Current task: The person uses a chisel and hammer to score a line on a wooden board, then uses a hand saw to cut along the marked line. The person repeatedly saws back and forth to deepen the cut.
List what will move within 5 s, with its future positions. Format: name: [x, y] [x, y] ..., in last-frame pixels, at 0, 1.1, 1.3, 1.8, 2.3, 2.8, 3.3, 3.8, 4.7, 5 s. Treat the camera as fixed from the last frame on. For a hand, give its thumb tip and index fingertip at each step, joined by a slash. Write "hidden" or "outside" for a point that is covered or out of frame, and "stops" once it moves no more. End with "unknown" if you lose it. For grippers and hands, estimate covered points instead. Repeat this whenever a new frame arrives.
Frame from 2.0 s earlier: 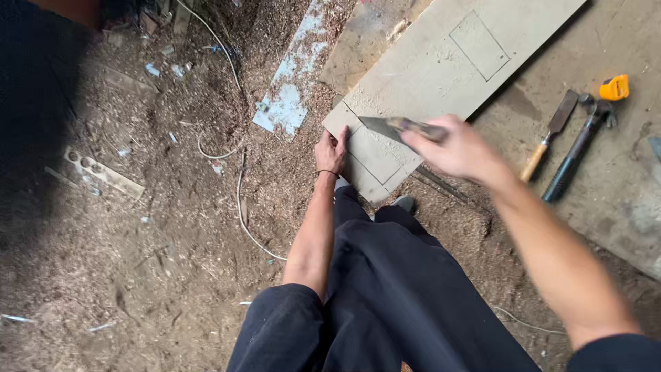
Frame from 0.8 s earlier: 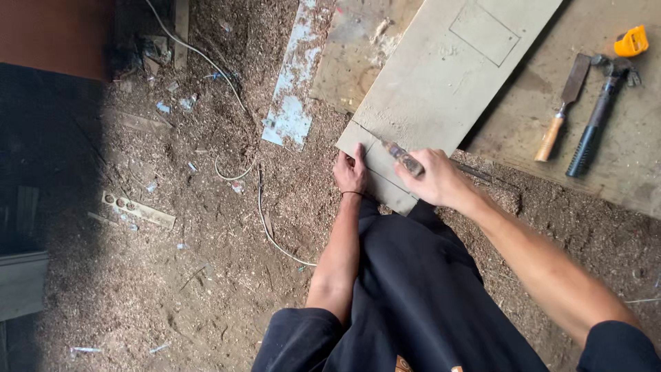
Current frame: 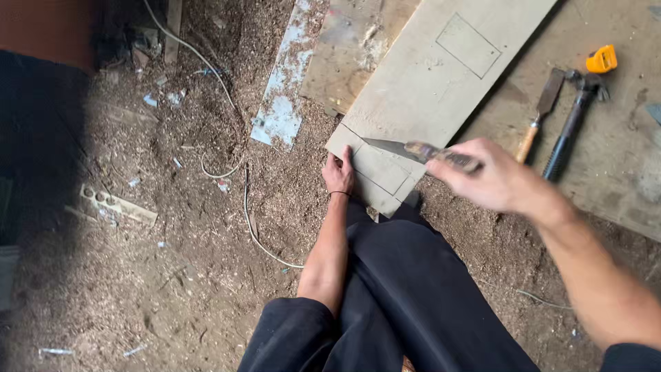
hand saw with brown wooden handle: [411, 151] [384, 142] [385, 146] [382, 141] [419, 158] [421, 162] [410, 156] [412, 168] [424, 179] [394, 157]
long pale wooden board with marked rectangles: [442, 72] [458, 73] [460, 71] [473, 74] [469, 66] [471, 69] [475, 67] [452, 72] [446, 63] [455, 62]
left hand: [346, 150]/[341, 149] [358, 149]/[352, 153] [360, 152]/[354, 154] [356, 144]/[350, 149] [359, 143]/[353, 147] [358, 143]/[352, 144] [357, 141]/[351, 145] [329, 138]/[326, 152] stops
right hand: [437, 169]/[445, 188] [390, 157]/[401, 171] [395, 159]/[405, 170] [405, 162]/[417, 173] [447, 179]/[455, 194] [446, 183]/[459, 199] [436, 178]/[444, 193] [449, 191]/[455, 201] [466, 214]/[468, 223] [408, 177]/[416, 193]

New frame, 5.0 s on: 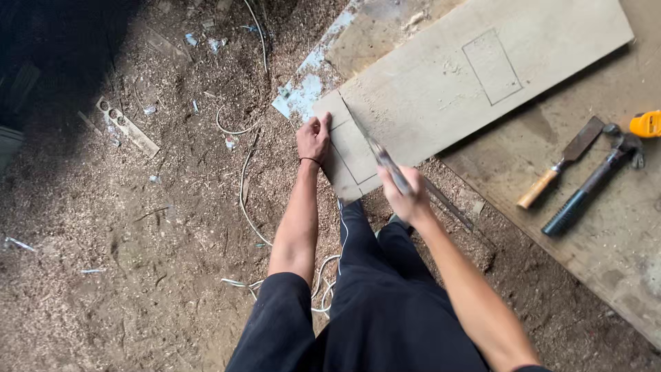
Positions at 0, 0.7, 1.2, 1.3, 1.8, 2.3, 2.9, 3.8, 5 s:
hand saw with brown wooden handle: [375, 149] [377, 160] [362, 143] [368, 152] [382, 178] [388, 180] [396, 193] [395, 183] [390, 175]
long pale wooden board with marked rectangles: [470, 80] [459, 79] [460, 84] [462, 87] [464, 96] [455, 91] [450, 95] [465, 92] [457, 94]
left hand: [328, 117]/[321, 132] [322, 117]/[321, 125] [325, 115]/[322, 128] [324, 116]/[321, 127] [331, 113]/[329, 116] [328, 113]/[321, 129] [333, 109]/[322, 124] [337, 112]/[329, 120] [336, 109]/[329, 117]
right hand: [382, 173]/[385, 191] [389, 190]/[387, 202] [372, 174]/[374, 189] [374, 183]/[377, 199] [393, 205]/[391, 207] [399, 224]/[401, 240] [405, 232]/[401, 239] [407, 224]/[400, 221] [402, 219]/[406, 239]

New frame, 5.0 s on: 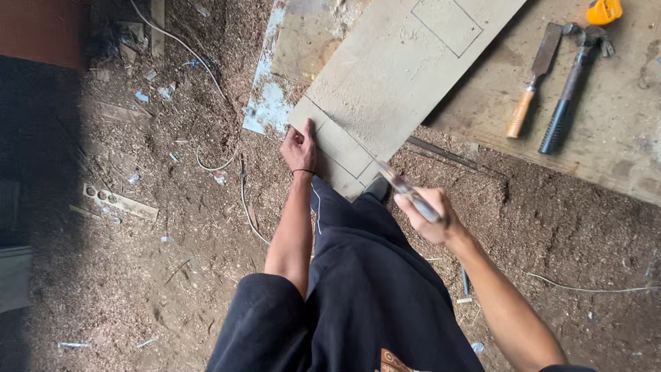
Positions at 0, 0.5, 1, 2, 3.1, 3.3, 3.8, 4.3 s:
hand saw with brown wooden handle: [378, 163] [380, 152] [382, 152] [386, 166] [402, 171] [377, 154] [416, 195] [465, 118]
long pale wooden board with marked rectangles: [413, 60] [404, 71] [394, 76] [417, 64] [422, 59] [422, 51] [420, 53] [423, 22]
left hand: [307, 122]/[305, 132] [308, 119]/[304, 137] [308, 119]/[304, 134] [307, 112]/[302, 131] [308, 114]/[301, 133] [309, 116]/[303, 132] [306, 111]/[301, 131] [313, 116]/[295, 118]
right hand: [406, 201]/[419, 217] [402, 191]/[412, 202] [400, 187]/[407, 199] [411, 198]/[414, 209] [448, 218]/[458, 237] [396, 180]/[398, 196] [461, 248]/[468, 259] [487, 181]/[487, 184]

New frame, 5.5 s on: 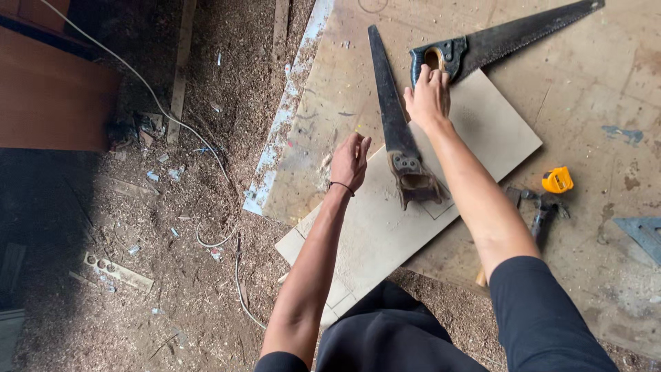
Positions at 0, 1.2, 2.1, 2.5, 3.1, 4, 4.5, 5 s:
hand saw with dark blue-black handle: [496, 43] [318, 270] [294, 338] [300, 335] [299, 336] [301, 331] [302, 339] [296, 347]
long pale wooden board with marked rectangles: [413, 196] [413, 196] [402, 206] [402, 226] [402, 222] [396, 225] [396, 230] [397, 234]
left hand: [369, 139]/[362, 144] [260, 263]/[259, 267] [304, 264]/[290, 249] [308, 291]/[292, 267] [293, 268]/[295, 267] [295, 269]/[294, 266] [296, 269]/[293, 267] [292, 271]/[289, 269]
right hand: [407, 87]/[423, 66] [380, 323]/[382, 317] outside outside/[364, 368] outside/[351, 366] outside/[354, 365] outside outside

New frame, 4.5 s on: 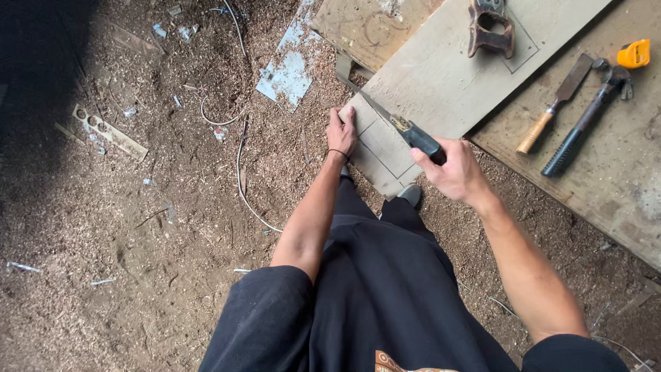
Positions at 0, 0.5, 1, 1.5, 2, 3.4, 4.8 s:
hand saw with dark blue-black handle: [388, 117] [387, 114] [380, 103] [401, 113] [403, 127] [391, 127] [386, 92]
right hand: [413, 147]/[428, 165] [412, 138]/[422, 160] [406, 130]/[417, 154] [434, 120]/[443, 140] [443, 159]/[451, 183] [415, 171]/[423, 171] [393, 82]/[408, 107]

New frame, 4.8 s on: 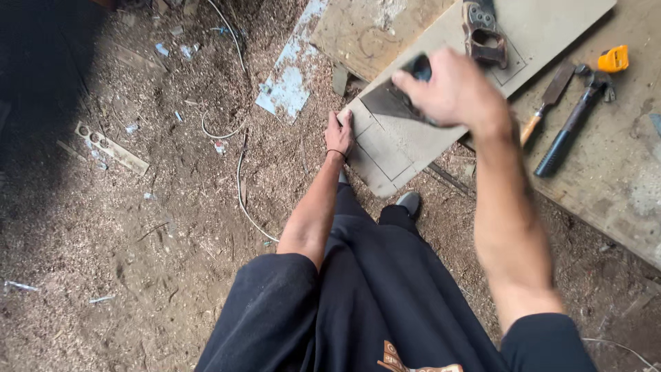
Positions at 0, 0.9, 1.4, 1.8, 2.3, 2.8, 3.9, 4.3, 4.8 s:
hand saw with dark blue-black handle: [390, 101] [423, 163] [414, 148] [369, 94] [367, 100] [373, 94] [379, 95] [382, 103] [410, 100]
left hand: [348, 117]/[342, 121] [348, 114]/[341, 118] [346, 114]/[340, 119] [348, 116]/[342, 117] [348, 115]/[343, 118] [346, 116]/[340, 118] [346, 115]/[340, 118] [353, 112]/[347, 99] [423, 67]/[426, 72]
right hand: [397, 92]/[411, 115] [463, 204]/[463, 217] [436, 183]/[450, 193] [368, 67]/[395, 73] [369, 88]/[391, 93] [377, 84]/[405, 91] [384, 93]/[402, 105] [389, 97]/[406, 103] [400, 104]/[412, 104]

